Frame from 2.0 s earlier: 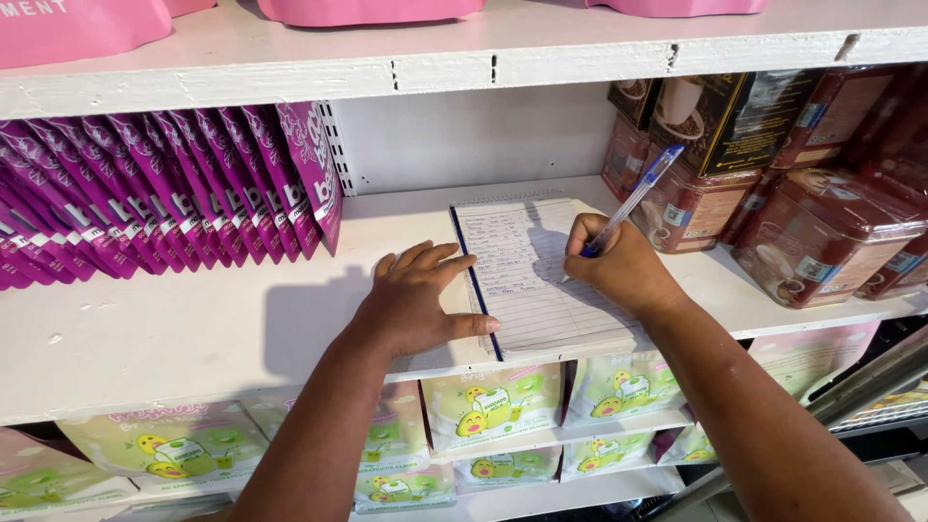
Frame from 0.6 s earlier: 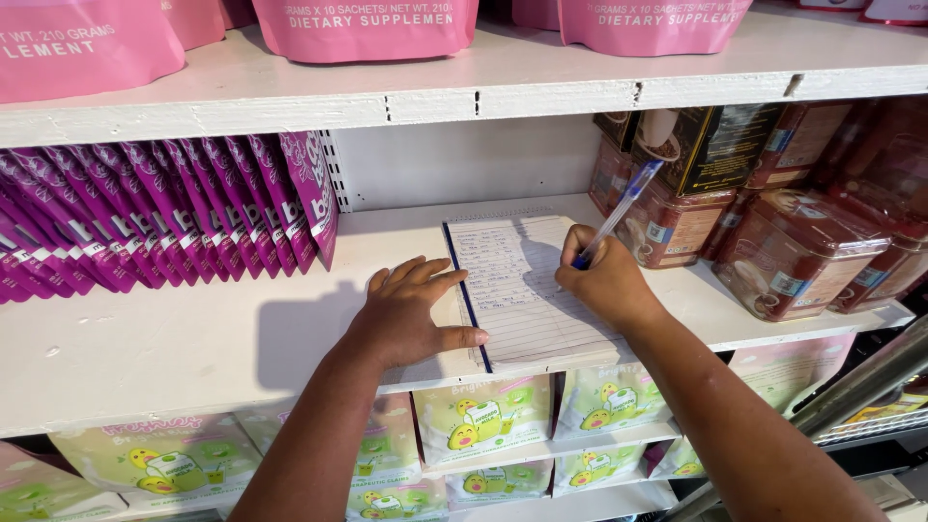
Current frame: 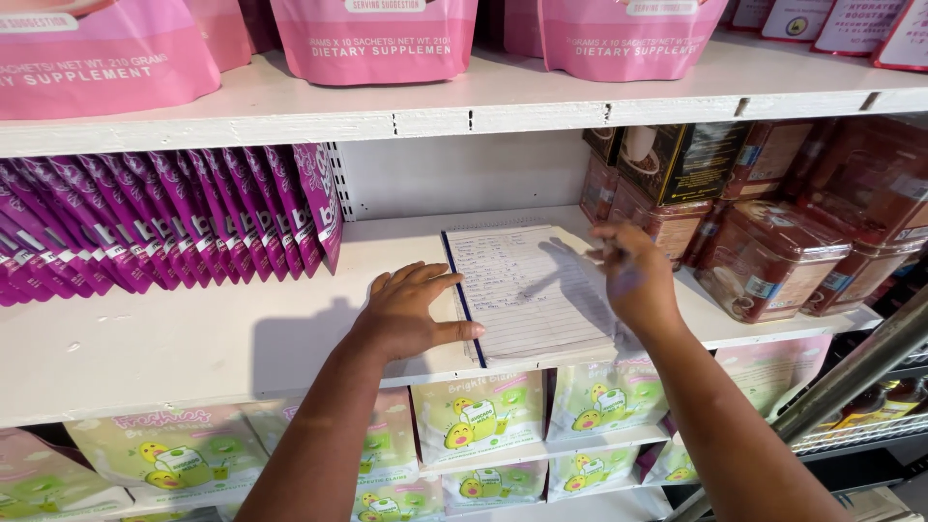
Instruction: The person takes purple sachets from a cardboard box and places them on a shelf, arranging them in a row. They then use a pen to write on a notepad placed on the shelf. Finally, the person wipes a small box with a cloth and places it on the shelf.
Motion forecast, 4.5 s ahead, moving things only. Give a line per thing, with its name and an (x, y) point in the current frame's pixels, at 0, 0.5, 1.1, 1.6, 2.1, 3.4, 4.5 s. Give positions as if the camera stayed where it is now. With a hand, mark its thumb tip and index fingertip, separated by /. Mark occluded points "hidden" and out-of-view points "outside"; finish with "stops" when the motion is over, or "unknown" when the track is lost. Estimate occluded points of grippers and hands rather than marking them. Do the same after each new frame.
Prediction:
spiral notepad: (528, 291) (512, 296) (489, 300) (479, 360) (363, 409) (104, 365) (162, 352)
blue ballpoint pen: (615, 262) (591, 314) (590, 311) (548, 388) (496, 421) (234, 335) (256, 340)
left hand: (481, 339)/(455, 276) (476, 327)/(443, 264) (460, 283)/(438, 251) (433, 401)/(389, 370) (303, 487)/(324, 424) (131, 451)/(183, 467) outside
right hand: (599, 250)/(596, 240) (593, 296)/(567, 273) (567, 298)/(553, 279) (533, 367)/(538, 323) (430, 383)/(428, 365) (208, 382)/(214, 326) outside

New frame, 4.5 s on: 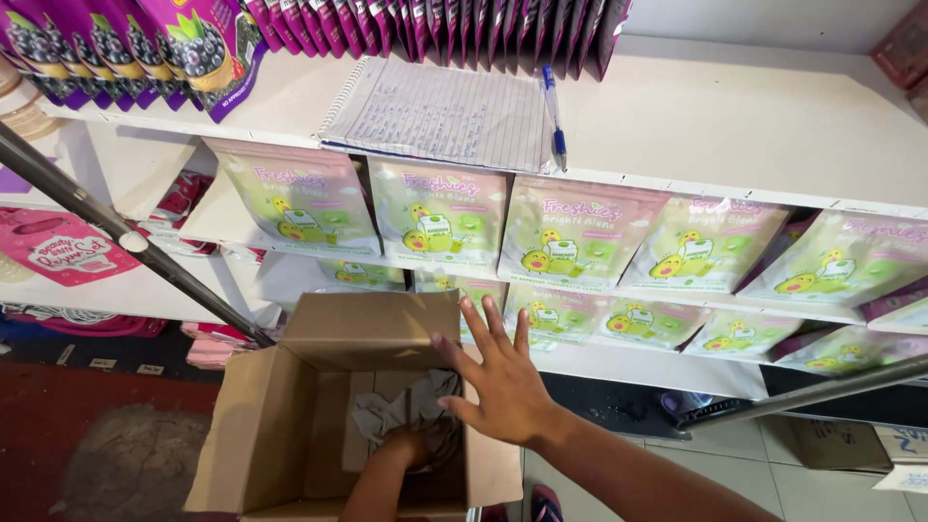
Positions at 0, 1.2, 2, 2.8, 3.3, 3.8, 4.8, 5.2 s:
beige cloth: (406, 410) (808, 137) (830, 74) outside outside outside outside (912, 205)
left hand: (440, 440)/(427, 432) (778, 82)/(765, 48) (710, 82)/(697, 70) (875, 73)/(848, 52) outside outside outside/(911, 27) outside
right hand: (443, 401)/(437, 333) (744, 189)/(756, 111) (782, 51)/(807, 18) (894, 224)/(927, 148) outside outside outside (882, 259)/(895, 211)

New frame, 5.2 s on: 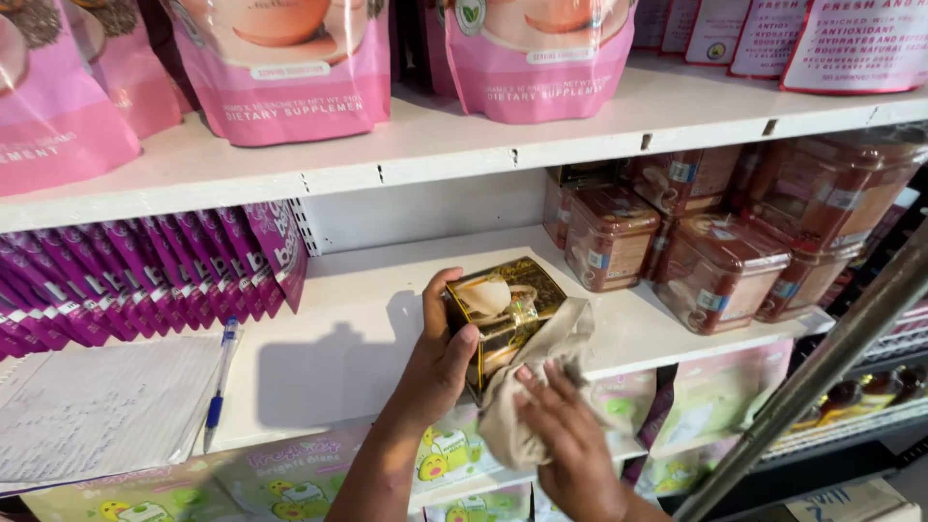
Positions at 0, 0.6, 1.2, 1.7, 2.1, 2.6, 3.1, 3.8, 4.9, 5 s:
beige cloth: (539, 384) (518, 412) (538, 382) (485, 302) (501, 290) (545, 316) (532, 331) (510, 323) (527, 316) (478, 332)
black and gold coffee box: (506, 319) (508, 323) (504, 322) (468, 352) (472, 334) (476, 313) (458, 326) (436, 341) (430, 311) (428, 291)
left hand: (474, 328)/(459, 271) (471, 337)/(451, 269) (470, 343)/(448, 267) (502, 370)/(454, 279) (496, 379)/(486, 331) (460, 328)/(422, 275) (460, 335)/(394, 270) (379, 332)/(399, 273) (371, 318)/(416, 290) (380, 321)/(429, 299)
right hand: (544, 437)/(518, 400) (515, 456)/(489, 416) (537, 431)/(511, 402) (460, 342)/(452, 267) (448, 351)/(412, 306) (565, 255)/(542, 257) (538, 338)/(550, 281) (522, 321)/(541, 250) (517, 338)/(548, 287) (462, 365)/(469, 318)

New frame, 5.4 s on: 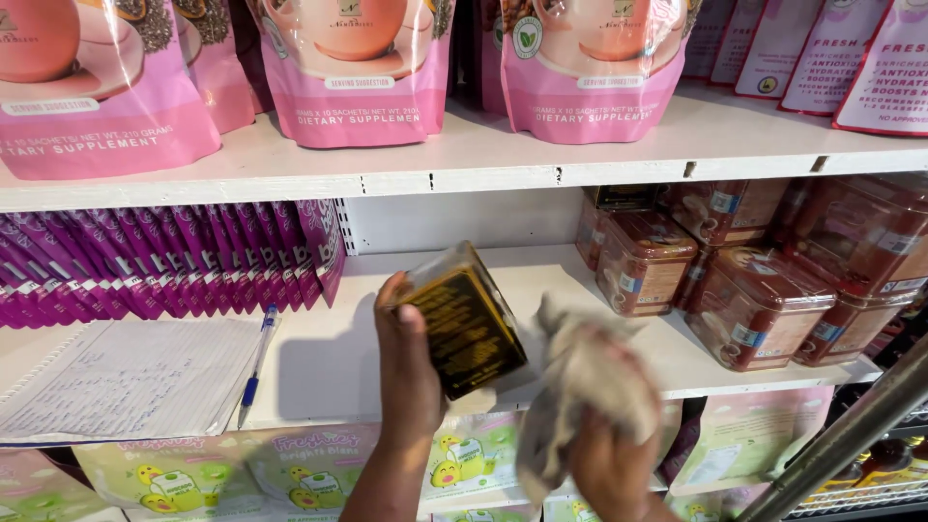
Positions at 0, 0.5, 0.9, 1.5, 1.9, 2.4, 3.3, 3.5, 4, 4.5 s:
beige cloth: (583, 389) (539, 304) (533, 302) (569, 351) (567, 352) (569, 354) (561, 355) (561, 354) (560, 354) (571, 341)
black and gold coffee box: (461, 322) (508, 347) (504, 346) (466, 311) (470, 298) (478, 294) (395, 240) (385, 239) stops
left hand: (399, 309)/(413, 278) (516, 364)/(434, 283) (510, 358)/(444, 277) (469, 341)/(438, 282) (520, 336)/(484, 287) (488, 337)/(471, 291) (391, 251)/(425, 223) (380, 252)/(416, 219) (501, 242)/(497, 190) (595, 164)/(590, 151)
right hand: (578, 400)/(570, 371) (525, 304)/(504, 266) (521, 312)/(503, 274) (589, 315)/(590, 291) (587, 326)/(585, 297) (586, 333)/(582, 297) (580, 330)/(579, 301) (578, 331)/(576, 300) (582, 329)/(584, 299) (604, 339)/(604, 291)

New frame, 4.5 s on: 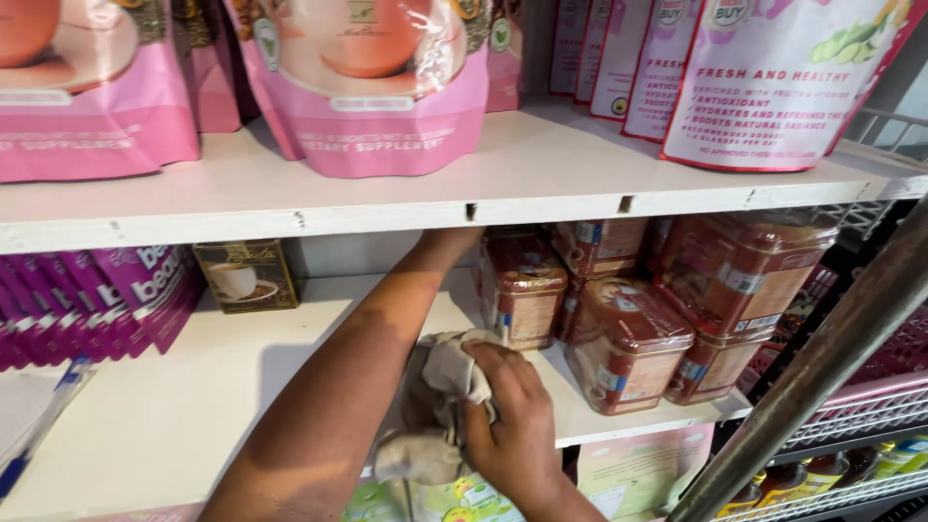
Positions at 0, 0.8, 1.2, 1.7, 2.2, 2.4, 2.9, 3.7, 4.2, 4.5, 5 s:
beige cloth: (435, 403) (436, 415) (484, 391) (415, 441) (401, 465) (413, 489) (414, 477) (368, 398) (373, 489) (381, 399) (385, 422)
black and gold coffee box: (479, 241) (459, 259) (350, 371) (350, 363) (321, 397) (291, 420) (314, 420) stops
left hand: (496, 183)/(492, 168) (458, 229)/(411, 190) (363, 364)/(316, 308) (344, 375)/(338, 332) (289, 380)/(325, 337) (250, 375)/(316, 320) (254, 358)/(331, 324) (260, 350)/(326, 327) (286, 384)/(293, 313) (266, 370)/(309, 322) (261, 359)/(311, 320)
right hand: (477, 398)/(474, 342) (473, 401)/(475, 352) (536, 370)/(554, 334) (386, 502)/(346, 451) outside/(318, 491) outside outside/(361, 516) (349, 462)/(322, 409) outside (408, 427)/(395, 369) (412, 470)/(369, 423)

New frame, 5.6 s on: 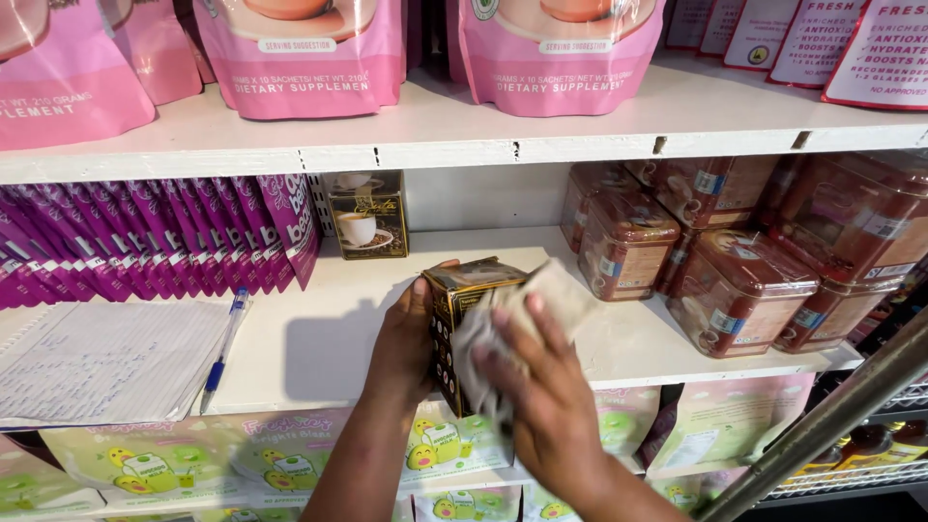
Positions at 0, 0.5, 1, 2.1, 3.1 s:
beige cloth: (519, 334) (551, 385) (563, 324) (597, 331) (540, 340)
black and gold coffee box: (470, 331) (489, 342) (499, 329) (502, 336) (463, 327)
left hand: (417, 277)/(458, 263) (431, 287)/(438, 273) (451, 299)/(497, 302) (444, 297)/(480, 282) (476, 367)/(424, 298)
right hand: (526, 373)/(491, 344) (525, 401)/(563, 334) (554, 358)/(554, 309) (608, 337)/(637, 296) (539, 352)/(555, 284)

